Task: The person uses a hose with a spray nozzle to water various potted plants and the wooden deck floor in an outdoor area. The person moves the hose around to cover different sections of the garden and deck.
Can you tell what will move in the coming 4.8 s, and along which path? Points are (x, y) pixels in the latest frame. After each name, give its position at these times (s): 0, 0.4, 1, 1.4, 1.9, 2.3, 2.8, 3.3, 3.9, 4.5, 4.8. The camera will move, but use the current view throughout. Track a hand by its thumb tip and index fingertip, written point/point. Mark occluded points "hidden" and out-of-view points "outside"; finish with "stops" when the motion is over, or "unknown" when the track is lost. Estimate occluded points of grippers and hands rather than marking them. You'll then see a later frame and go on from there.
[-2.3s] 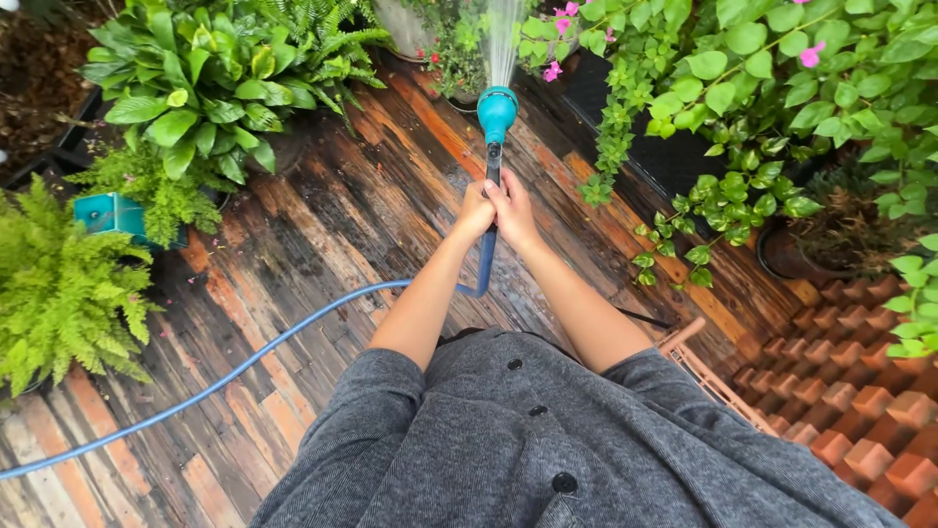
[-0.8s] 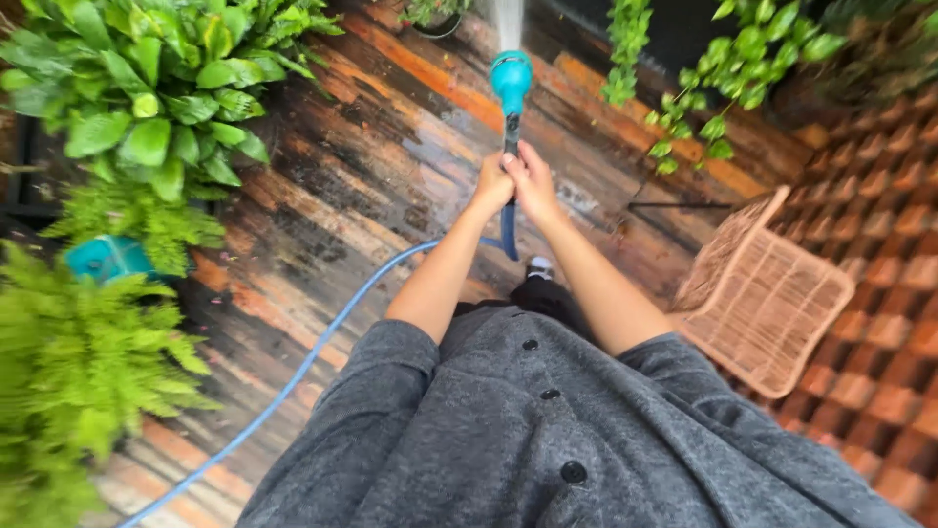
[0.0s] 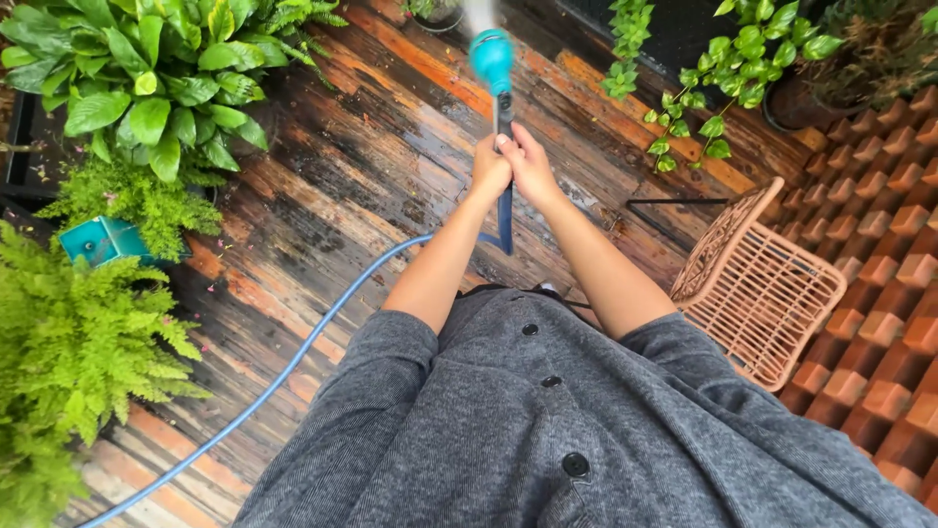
teal spray nozzle on a blue garden hose: (497, 75) (511, 70) (521, 68) (523, 63) (515, 63) (526, 65) (525, 65) (506, 71) (551, 84) (674, 121) (707, 137)
left hand: (521, 147)/(517, 144) (529, 145)/(525, 145) (529, 142)/(527, 143) (520, 146)/(519, 147) (524, 139)/(520, 142) (531, 141)/(527, 144) (532, 139)/(530, 142) (519, 144)/(518, 146) (550, 155)/(546, 158) (638, 184)/(632, 186) (662, 195)/(658, 196)
right hand: (500, 138)/(500, 125) (508, 136)/(507, 122) (515, 137)/(510, 121) (515, 131)/(505, 119) (515, 130)/(506, 115) (524, 133)/(515, 118) (525, 132)/(514, 119) (512, 137)/(502, 122) (542, 147)/(535, 134) (637, 173)/(634, 159) (665, 184)/(662, 171)

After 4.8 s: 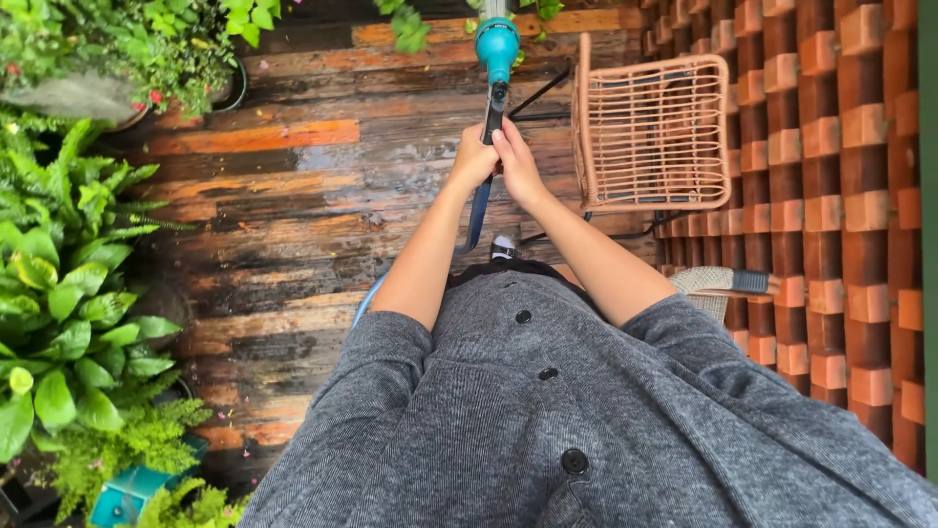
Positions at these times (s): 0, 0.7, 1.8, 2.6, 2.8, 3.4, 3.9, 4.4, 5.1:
teal spray nozzle on a blue garden hose: (498, 62) (499, 60) (467, 55) (490, 54) (483, 51) (504, 51) (511, 53) (498, 60) (499, 74)
left hand: (505, 138)/(503, 141) (510, 133)/(508, 134) (489, 136)/(486, 129) (502, 135)/(504, 132) (496, 130)/(495, 133) (510, 131)/(509, 130) (511, 135)/(512, 133) (503, 136)/(502, 140) (505, 156)/(501, 156)
right hand: (496, 133)/(487, 119) (507, 128)/(497, 110) (479, 125)/(467, 118) (492, 121)/(483, 115) (487, 119)/(477, 116) (502, 117)/(491, 113) (503, 121)/(498, 119) (487, 131)/(481, 114) (485, 141)/(480, 129)

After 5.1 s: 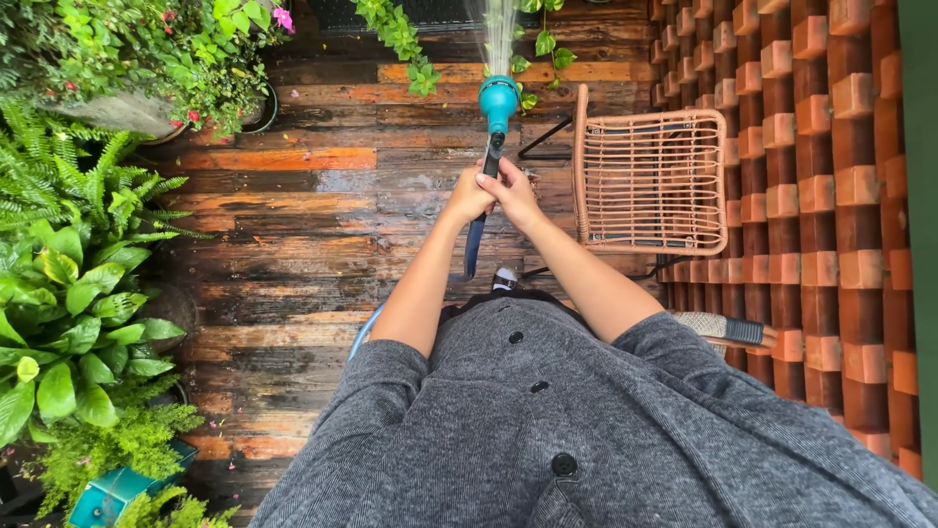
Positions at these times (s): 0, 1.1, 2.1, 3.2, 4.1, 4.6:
teal spray nozzle on a blue garden hose: (498, 114) (534, 123) (257, 236) outside (278, 475) (303, 451)
left hand: (501, 189)/(497, 189) (515, 202)/(514, 195) (277, 332)/(267, 325) outside outside/(313, 508) (330, 472)/(337, 433)
right hand: (481, 174)/(478, 163) (490, 179)/(481, 169) (286, 276)/(294, 275) (263, 527)/(274, 515) (319, 451)/(329, 440) (340, 435)/(351, 422)

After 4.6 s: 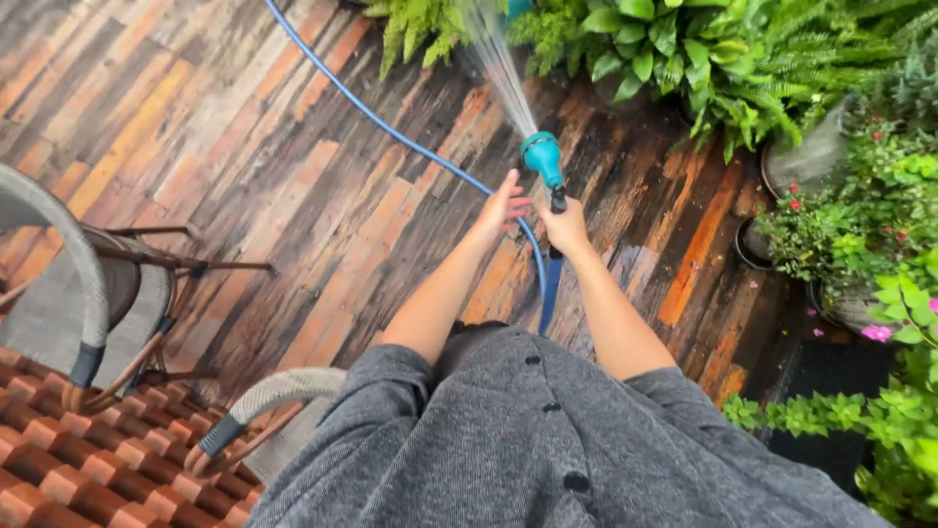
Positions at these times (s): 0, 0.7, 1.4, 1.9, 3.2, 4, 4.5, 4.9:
teal spray nozzle on a blue garden hose: (547, 166) (535, 164) (465, 86) (438, 43) outside outside outside (303, 7)
left hand: (513, 174)/(522, 189) (559, 209)/(550, 195) (424, 114)/(439, 118) (329, 60)/(352, 74) outside outside outside/(281, 26) outside/(289, 9)
right hand: (539, 199)/(542, 212) (528, 202)/(530, 212) (460, 122)/(462, 132) (429, 74)/(433, 83) outside outside/(261, 2) (266, 32)/(276, 38) (283, 38)/(293, 48)

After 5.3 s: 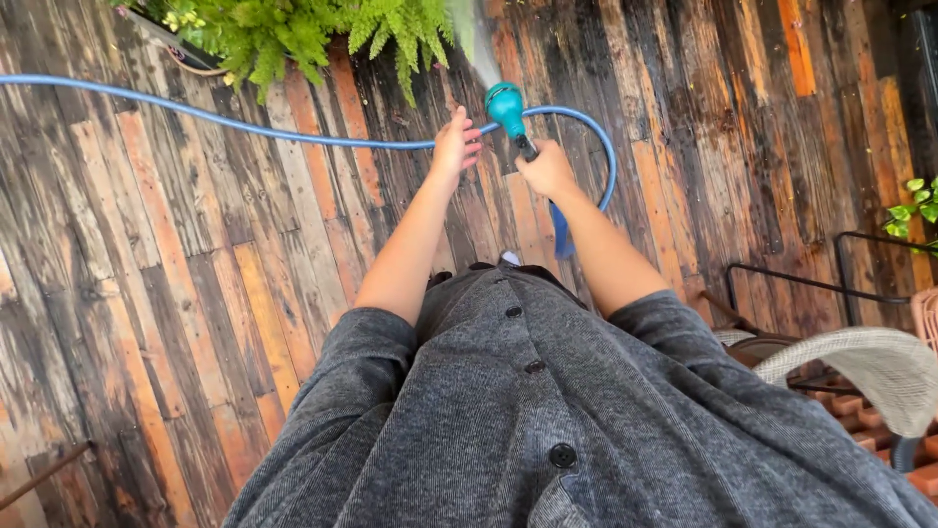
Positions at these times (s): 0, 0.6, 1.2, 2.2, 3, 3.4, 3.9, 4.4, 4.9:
teal spray nozzle on a blue garden hose: (509, 114) (529, 125) (529, 127) (597, 82) (597, 78) (594, 82) (533, 91) (538, 71) (474, 103)
left hand: (461, 108)/(471, 122) (468, 116)/(480, 129) (469, 120)/(480, 134) (482, 114)/(492, 124) (481, 113)/(490, 124) (483, 115)/(491, 125) (474, 109)/(485, 119) (425, 86)/(438, 85) (394, 100)/(414, 99)
right hand: (519, 156)/(529, 159) (531, 164)/(541, 175) (529, 167)/(537, 179) (574, 128)/(574, 132) (575, 125)/(574, 128) (573, 128)/(572, 134) (530, 138)/(534, 141) (524, 124)/(528, 132) (478, 148)/(487, 152)

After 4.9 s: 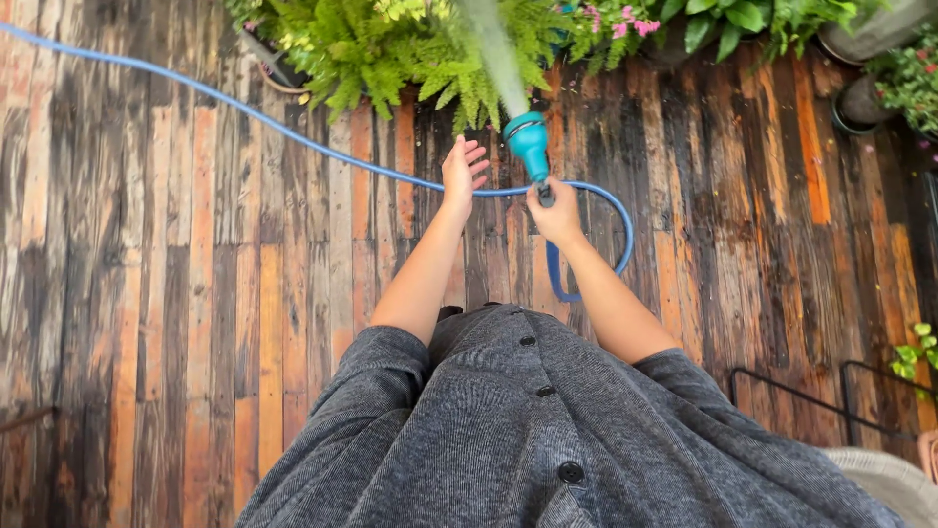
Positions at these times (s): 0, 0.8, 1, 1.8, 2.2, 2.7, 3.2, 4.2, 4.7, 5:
teal spray nozzle on a blue garden hose: (532, 153) (449, 177) (445, 180) (440, 178) (378, 197) (274, 185) (239, 152) (144, 120) (97, 151) (81, 187)
left hand: (461, 137)/(476, 141) (402, 163)/(421, 166) (398, 170)/(417, 174) (387, 198)/(405, 198) (347, 210)/(370, 206) (226, 226)/(254, 224) (172, 209)/(202, 210) (128, 131)/(161, 146) (52, 127)/(110, 155) (19, 144)/(83, 174)
right hand: (526, 191)/(533, 196) (469, 211)/(477, 213) (470, 214)/(480, 214) (460, 210)/(468, 207) (399, 231)/(406, 225) (294, 216)/(306, 213) (256, 188)/(269, 187) (140, 156)/(152, 159) (83, 184)/(92, 191) (64, 219)/(66, 230)

